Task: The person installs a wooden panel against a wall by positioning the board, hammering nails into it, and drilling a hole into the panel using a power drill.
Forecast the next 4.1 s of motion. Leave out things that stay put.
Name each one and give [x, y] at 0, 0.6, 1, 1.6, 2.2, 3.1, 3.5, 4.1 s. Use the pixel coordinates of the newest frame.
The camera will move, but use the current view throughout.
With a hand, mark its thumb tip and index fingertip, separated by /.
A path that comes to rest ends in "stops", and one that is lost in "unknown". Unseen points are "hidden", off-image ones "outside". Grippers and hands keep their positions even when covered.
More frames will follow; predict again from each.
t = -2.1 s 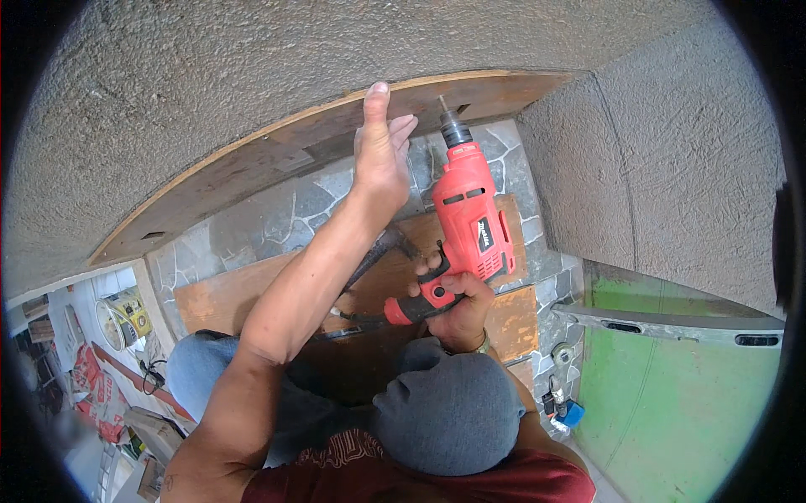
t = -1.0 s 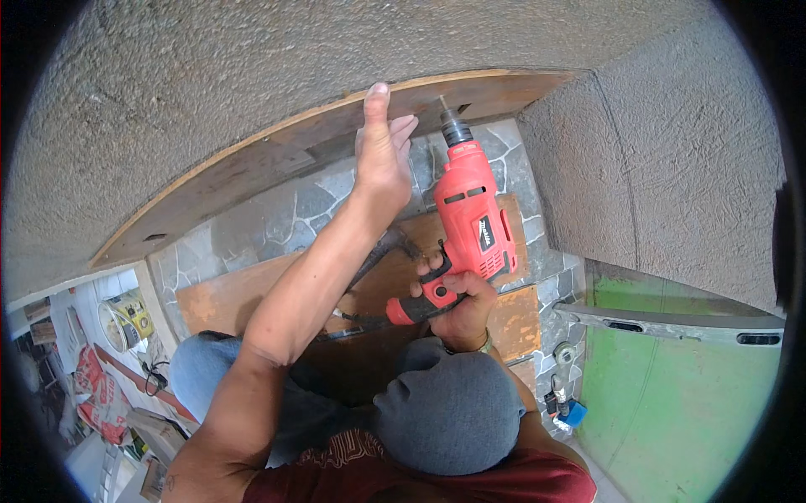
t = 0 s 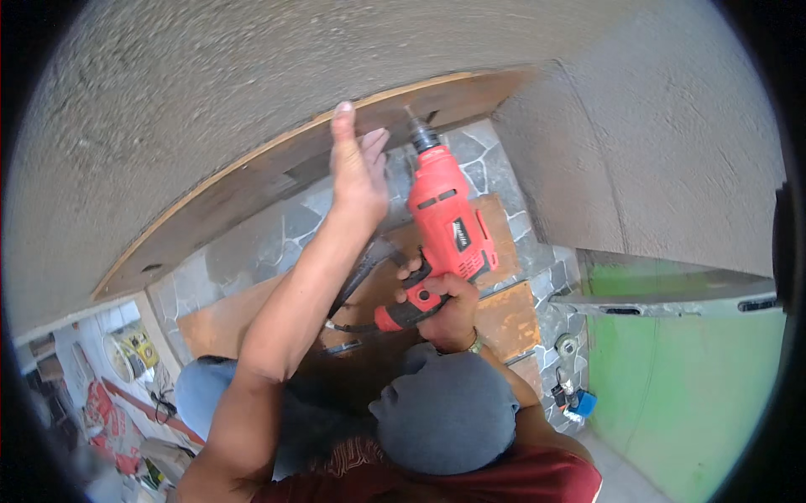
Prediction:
red power drill: [445, 223] [449, 223] [440, 220] [441, 219] [452, 240] [499, 275] [495, 265] [484, 287]
left hand: [344, 106]/[348, 121] [340, 107]/[352, 124] [340, 107]/[348, 122] [346, 107]/[350, 116] [345, 104]/[350, 115] [339, 99]/[347, 112] [335, 100]/[347, 112] [353, 88]/[366, 104]
right hand: [432, 284]/[422, 250] [430, 286]/[419, 252] [429, 285]/[418, 249] [432, 279]/[423, 243] [444, 290]/[429, 251] [491, 306]/[479, 277] [481, 290]/[471, 278] [430, 337]/[433, 330]

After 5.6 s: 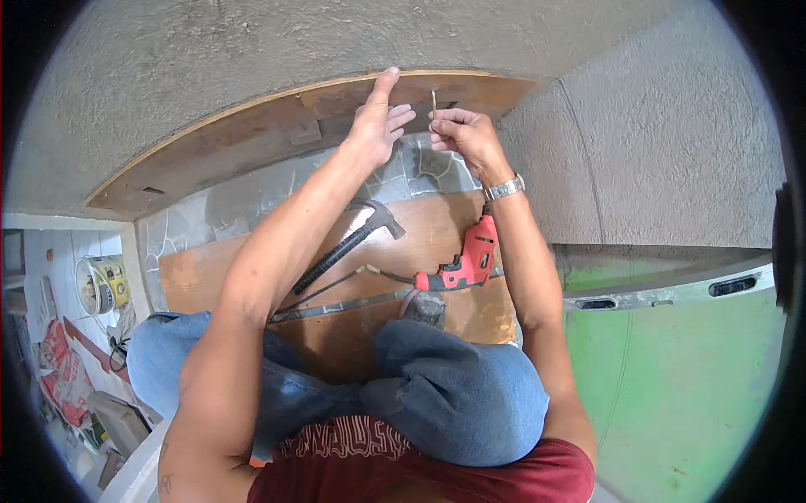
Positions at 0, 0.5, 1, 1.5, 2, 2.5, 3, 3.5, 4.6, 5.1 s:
claw hammer with black handle: [348, 245] [348, 245] [348, 245] [339, 245] [471, 189] [539, 127] [506, 84] [511, 116] [397, 162] [394, 162]
left hand: [396, 70]/[386, 97] [395, 72]/[385, 97] [390, 72]/[386, 98] [382, 69]/[378, 99] [382, 72]/[378, 94] [404, 70]/[402, 93] [407, 68]/[407, 86] [403, 68]/[403, 87] [185, 148]/[183, 144] [201, 135]/[187, 146]
right hand: [437, 121]/[432, 116] [437, 112]/[439, 105] [438, 93]/[442, 91] [338, 237]/[347, 237] [455, 192]/[470, 159] [526, 144]/[520, 127] [501, 111]/[504, 103] [498, 134]/[507, 113] [370, 149]/[369, 167] [368, 133]/[366, 147]

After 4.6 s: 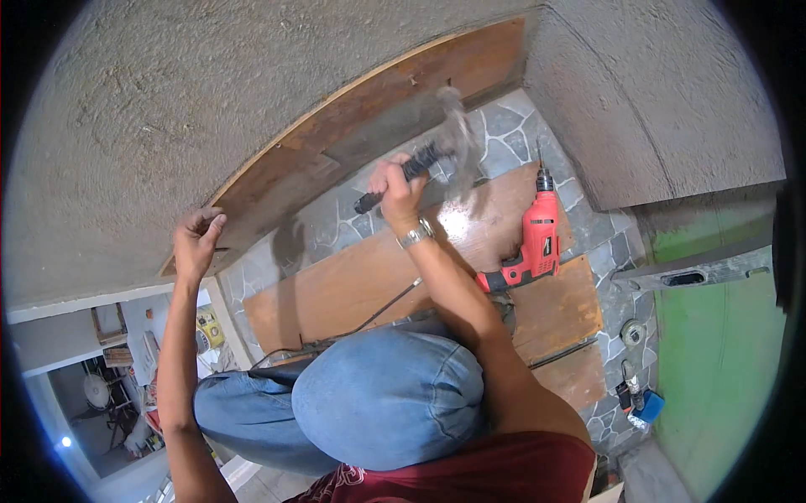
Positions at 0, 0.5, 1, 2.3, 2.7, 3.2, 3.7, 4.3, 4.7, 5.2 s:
claw hammer with black handle: [417, 165] [417, 165] [473, 139] [418, 174] [416, 155] [437, 170] [432, 153] [422, 166] [428, 176] [428, 150]
left hand: [223, 212]/[223, 207] [233, 196]/[228, 207] [346, 119]/[366, 132] [329, 96]/[346, 106] [327, 96]/[347, 106] [327, 97]/[343, 106] [330, 96]/[343, 104] [324, 98]/[344, 108] [327, 96]/[343, 106] [319, 108]/[356, 126]
right hand: [387, 160]/[392, 178] [381, 144]/[384, 159] [452, 155]/[466, 164] [388, 157]/[389, 171] [387, 156]/[389, 167] [403, 161]/[404, 176] [403, 163]/[406, 171] [388, 163]/[394, 179] [390, 157]/[389, 171] [407, 144]/[411, 157]

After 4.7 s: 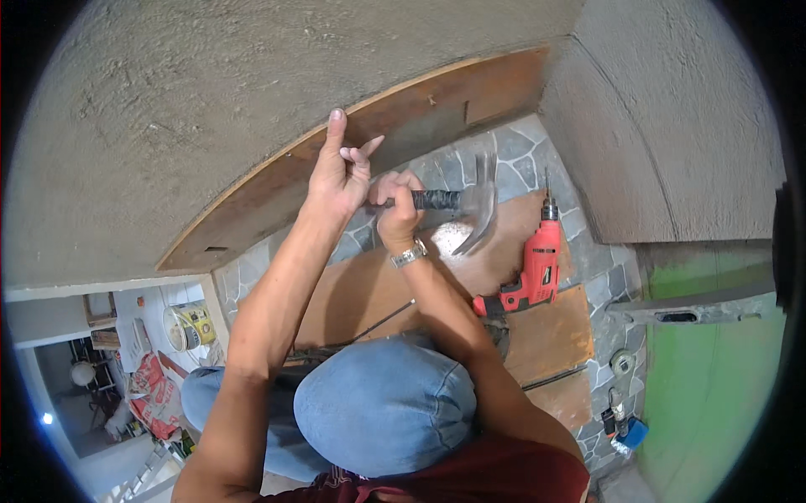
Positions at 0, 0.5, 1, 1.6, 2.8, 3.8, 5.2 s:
claw hammer with black handle: [431, 200] [433, 174] [443, 260] [428, 267] [442, 275] [442, 275] [426, 257]
left hand: [336, 111]/[350, 121] [327, 123]/[362, 141] [322, 133]/[342, 142] [321, 251]/[328, 235] [205, 216]/[228, 215] [271, 213]/[258, 169] [262, 201]/[261, 167]
right hand: [394, 177]/[392, 191] [412, 166]/[415, 179] [456, 281]/[472, 272] [441, 281]/[455, 268] [449, 128]/[466, 125] [456, 252]/[465, 240] [451, 264]/[449, 248]

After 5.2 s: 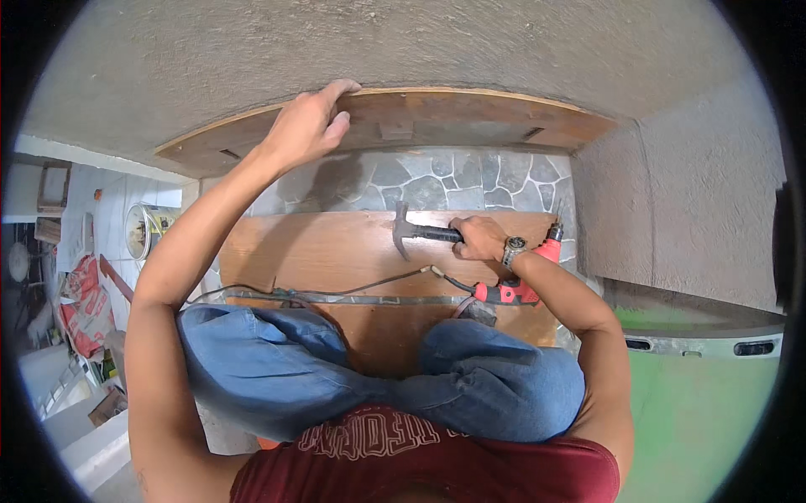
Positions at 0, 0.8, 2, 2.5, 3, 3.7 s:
left hand: [341, 119]/[353, 86] [351, 98]/[349, 90] [345, 93]/[348, 86] [343, 98]/[347, 91] [364, 106]/[373, 87] [185, 158]/[180, 165]
right hand: [460, 248]/[461, 233] [505, 167]/[501, 178] [623, 119]/[627, 126] [609, 114]/[614, 121] [616, 126]/[612, 124] [618, 117]/[616, 125]

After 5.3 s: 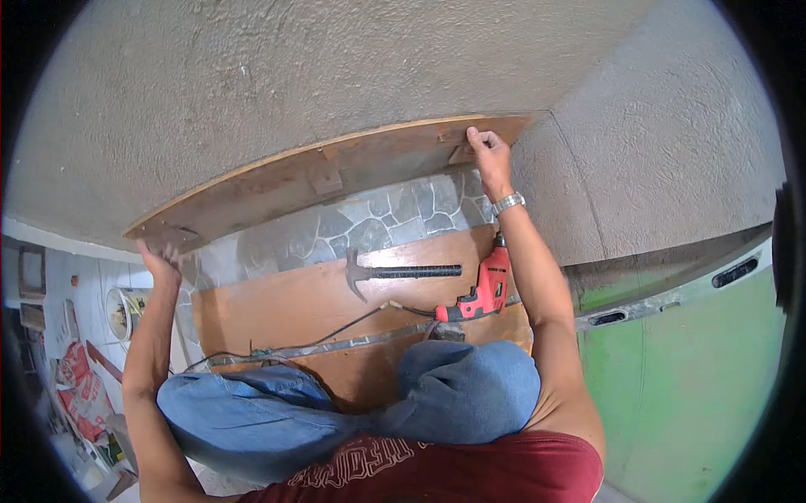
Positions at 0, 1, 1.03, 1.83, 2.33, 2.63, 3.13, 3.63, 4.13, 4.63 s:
claw hammer with black handle: [398, 272] [384, 271] [379, 273] [426, 231] [402, 206] [400, 220] [444, 219] [524, 192] [515, 191] [506, 152]
left hand: [142, 240]/[151, 238] [230, 180]/[249, 195] [227, 181]/[248, 195] [352, 181]/[354, 186] [380, 136]/[379, 161] [368, 136]/[364, 167] [380, 136]/[382, 162] [398, 132]/[404, 146] [403, 130]/[401, 159] [404, 128]/[405, 151]
right hand: [468, 132]/[469, 145] [398, 266]/[403, 256] [397, 274]/[400, 259] [401, 244]/[409, 252] [380, 199]/[380, 209] [376, 202]/[374, 214] [423, 208]/[424, 226] [532, 203]/[532, 187] [519, 188]/[517, 177] [522, 164]/[530, 151]

